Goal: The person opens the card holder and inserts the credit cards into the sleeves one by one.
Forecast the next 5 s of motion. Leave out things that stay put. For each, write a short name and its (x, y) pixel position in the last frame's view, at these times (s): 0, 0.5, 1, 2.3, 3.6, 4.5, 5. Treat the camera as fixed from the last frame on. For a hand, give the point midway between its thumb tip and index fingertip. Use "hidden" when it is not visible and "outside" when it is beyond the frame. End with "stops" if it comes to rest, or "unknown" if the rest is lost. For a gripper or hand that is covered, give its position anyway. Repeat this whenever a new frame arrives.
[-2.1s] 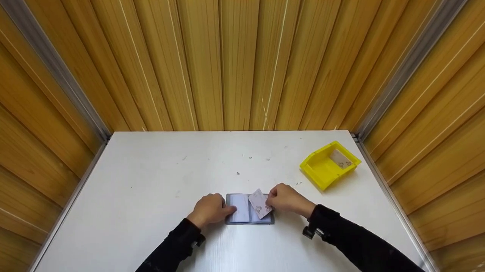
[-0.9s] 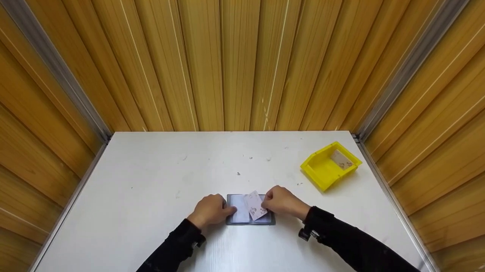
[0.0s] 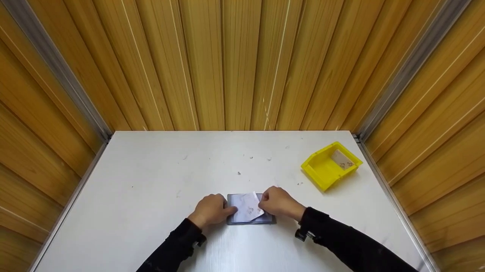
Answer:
right hand: (268, 211) (264, 212) (261, 212) (258, 206) (272, 199) stops

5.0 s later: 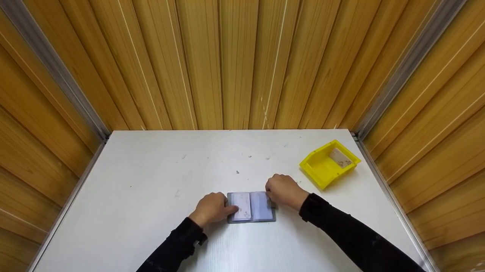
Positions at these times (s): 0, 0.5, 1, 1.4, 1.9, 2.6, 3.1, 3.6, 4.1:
right hand: (273, 197) (270, 197) (265, 196) (264, 195) (262, 193) (252, 194) (246, 198) (244, 199) (255, 195)

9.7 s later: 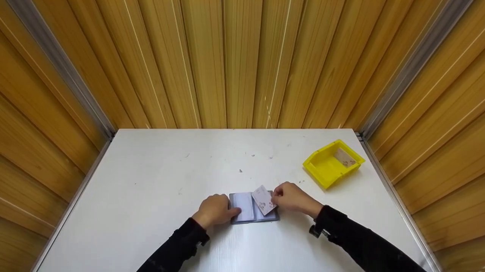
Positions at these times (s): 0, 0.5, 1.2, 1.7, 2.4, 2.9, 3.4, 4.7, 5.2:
pale pink patterned credit card: (264, 200) (263, 201) (263, 200) (262, 202) (258, 202) (255, 204) (251, 203) (246, 203) (245, 203)
right hand: (278, 204) (279, 207) (279, 206) (279, 207) (274, 209) (273, 210) (268, 212) (262, 213) (260, 213)

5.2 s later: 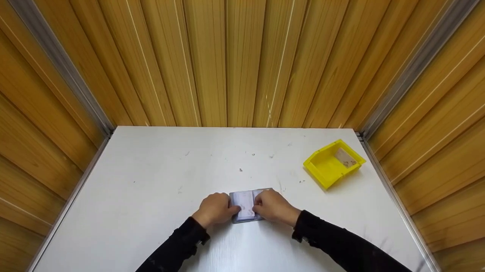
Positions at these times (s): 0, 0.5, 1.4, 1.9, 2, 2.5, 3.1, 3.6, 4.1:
gray card holder with clear sleeves: (252, 206) (255, 203) (256, 202) (260, 201) (265, 200) (271, 200) (262, 202) (257, 202) (257, 209)
right hand: (259, 213) (264, 205) (281, 203) (298, 197) (300, 195) (297, 188) (276, 189) (261, 191) (249, 197)

